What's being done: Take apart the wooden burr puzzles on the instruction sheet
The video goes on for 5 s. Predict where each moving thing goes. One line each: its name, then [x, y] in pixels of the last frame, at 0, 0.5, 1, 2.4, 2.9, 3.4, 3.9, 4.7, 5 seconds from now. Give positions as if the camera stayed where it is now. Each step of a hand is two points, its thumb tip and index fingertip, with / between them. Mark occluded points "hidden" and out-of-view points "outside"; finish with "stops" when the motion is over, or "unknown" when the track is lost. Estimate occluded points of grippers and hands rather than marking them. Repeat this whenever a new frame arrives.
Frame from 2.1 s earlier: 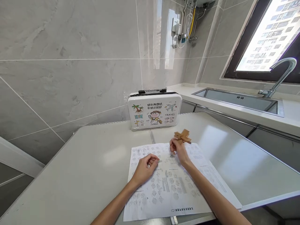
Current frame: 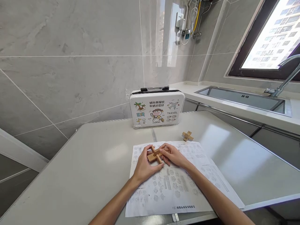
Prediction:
large wooden burr puzzle: [155, 155] [155, 154] [155, 154] [153, 154] [150, 149] [151, 150] [150, 152] [150, 154] [149, 155]
left hand: [162, 164]/[154, 146] [158, 160]/[153, 144] [163, 163]/[153, 143] [159, 163]/[154, 144] [155, 153]/[149, 140] [156, 156]/[152, 143] [158, 158]/[153, 143] [158, 160]/[154, 144] [144, 143]/[138, 135]
right hand: [160, 149]/[160, 151] [157, 159]/[155, 163] [157, 157]/[154, 158] [156, 159]/[155, 162] [157, 155]/[156, 159] [155, 157]/[158, 161] [154, 160]/[160, 165] [154, 165]/[163, 168] [155, 160]/[162, 164]

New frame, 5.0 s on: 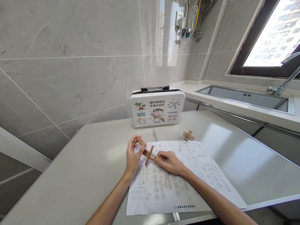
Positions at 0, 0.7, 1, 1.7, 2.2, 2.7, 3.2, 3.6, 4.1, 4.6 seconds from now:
large wooden burr puzzle: [150, 155] [157, 144] [158, 143] [155, 145] [152, 148] [151, 154] stops
flat C-notched wooden piece: [140, 141] [143, 150] [144, 151] [137, 145] stops
left hand: [144, 143]/[138, 135] [147, 152]/[142, 140] [148, 152]/[146, 147] [147, 148]/[150, 148] [152, 150]/[153, 154] [145, 147]/[156, 151] [145, 147]/[152, 146] stops
right hand: [156, 160]/[162, 164] [163, 144]/[167, 151] [164, 143]/[168, 151] [161, 146]/[165, 153] [158, 151]/[161, 157] [157, 155]/[159, 162] [159, 152]/[162, 158] [159, 152]/[163, 158] [158, 153]/[162, 159] [158, 155]/[162, 160]

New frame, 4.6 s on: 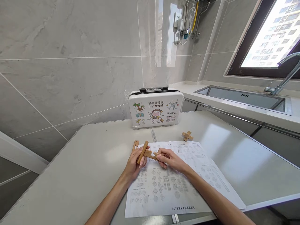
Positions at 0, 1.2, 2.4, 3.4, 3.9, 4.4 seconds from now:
large wooden burr puzzle: [150, 154] [155, 148] [148, 156] [143, 146] stops
left hand: [143, 147]/[150, 149] [148, 156]/[148, 149] [153, 158]/[151, 149] [157, 166]/[159, 165] [157, 166]/[160, 166] [158, 167]/[160, 167]
right hand: [156, 156]/[161, 161] [160, 150]/[164, 156] [155, 159]/[151, 159] [160, 151]/[158, 152] [176, 139]/[183, 133] [179, 138]/[188, 131]

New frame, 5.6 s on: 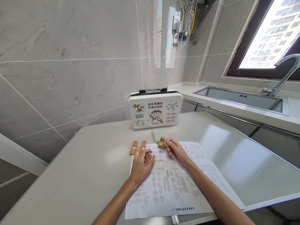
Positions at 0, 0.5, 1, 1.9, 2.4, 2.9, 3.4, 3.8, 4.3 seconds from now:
small wooden burr puzzle: [162, 144] [155, 154] [154, 154] [154, 154] [153, 154] [153, 154] [153, 155] [155, 156] [151, 152]
left hand: [154, 156]/[153, 154] [157, 160]/[155, 148] [157, 159]/[154, 147] [159, 162]/[154, 149] [158, 160]/[153, 149] [154, 154]/[153, 152] [153, 152]/[155, 159] [155, 154]/[156, 153] [147, 148]/[152, 149]
right hand: [167, 140]/[167, 144] [161, 152]/[161, 155] [159, 154]/[158, 154] [158, 152]/[162, 161] [157, 155]/[160, 161] [157, 154]/[160, 157] [157, 154]/[159, 154] [155, 168]/[152, 148] [158, 158]/[158, 144]

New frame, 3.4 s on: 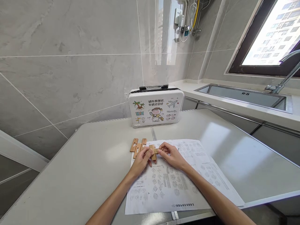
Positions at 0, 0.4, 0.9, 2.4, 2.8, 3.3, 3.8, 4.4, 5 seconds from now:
small wooden burr puzzle: [153, 153] [155, 153] [151, 149] [153, 150] [152, 151] [151, 153] [152, 154] [152, 158] [152, 159]
short notched wooden block: hidden hidden [160, 147] [160, 148] [164, 146] [164, 149] [164, 149] [161, 156] [160, 155]
short notched wooden block: hidden hidden hidden hidden [159, 149] [159, 149] [158, 149] [157, 156] [156, 157]
left hand: [153, 149]/[155, 156] [154, 151]/[156, 150] [147, 145]/[152, 147] [157, 155]/[151, 144] [157, 158]/[152, 144] [156, 159]/[152, 147] [157, 159]/[155, 146] [159, 162]/[159, 148] [158, 162]/[160, 151]
right hand: [157, 151]/[159, 152] [154, 166]/[152, 145] [158, 156]/[159, 141] [159, 148]/[159, 150] [167, 138]/[166, 141] [164, 141]/[164, 143] [161, 146]/[160, 143] [158, 150]/[155, 148] [157, 150]/[154, 147]

